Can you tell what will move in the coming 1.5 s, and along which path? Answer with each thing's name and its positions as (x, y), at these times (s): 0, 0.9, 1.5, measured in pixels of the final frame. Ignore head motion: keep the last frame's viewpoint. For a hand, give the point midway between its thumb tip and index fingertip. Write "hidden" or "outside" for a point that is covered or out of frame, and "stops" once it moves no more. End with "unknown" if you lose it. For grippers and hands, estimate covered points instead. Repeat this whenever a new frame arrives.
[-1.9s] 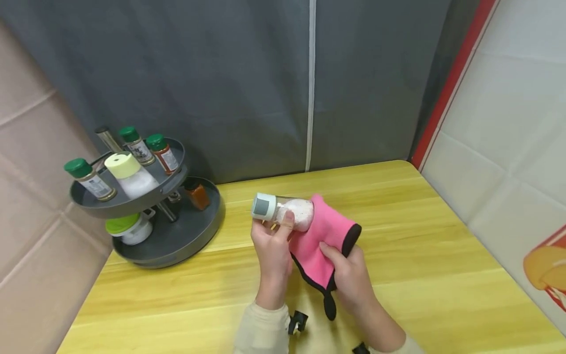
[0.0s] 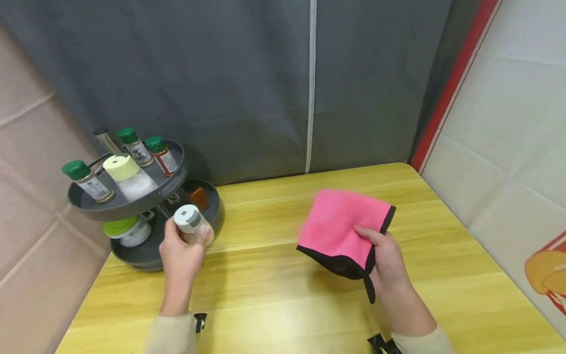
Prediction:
clear salt shaker with pale blue cap: (194, 225) (174, 228) (173, 228)
left hand: (193, 223) (169, 228) (167, 219)

